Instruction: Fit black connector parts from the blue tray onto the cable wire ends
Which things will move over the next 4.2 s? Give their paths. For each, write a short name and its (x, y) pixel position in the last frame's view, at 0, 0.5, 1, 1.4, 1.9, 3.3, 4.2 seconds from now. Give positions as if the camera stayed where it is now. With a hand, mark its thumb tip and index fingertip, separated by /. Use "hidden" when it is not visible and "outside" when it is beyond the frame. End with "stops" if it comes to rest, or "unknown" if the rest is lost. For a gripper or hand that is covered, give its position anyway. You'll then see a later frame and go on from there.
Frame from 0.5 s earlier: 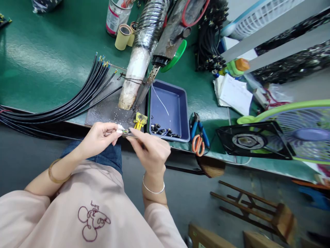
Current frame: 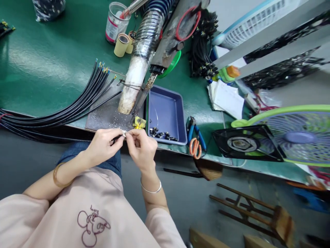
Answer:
black cable with colored wire ends: (113, 140) (110, 136) (111, 132) (113, 129) (115, 126) (114, 127) (115, 138)
small black connector: (127, 134) (132, 127) (131, 127) (132, 124) (132, 123) (133, 122) (133, 137)
left hand: (122, 136)/(123, 142) (122, 133)/(123, 135) (127, 131)/(127, 133) (127, 128)/(125, 133) (127, 126)/(123, 131) (127, 126)/(125, 131) (124, 141)/(121, 146)
right hand: (127, 133)/(126, 136) (136, 133)/(135, 132) (133, 132)/(132, 136) (132, 130)/(132, 135) (133, 128)/(133, 132) (132, 127)/(131, 129) (138, 139)/(136, 141)

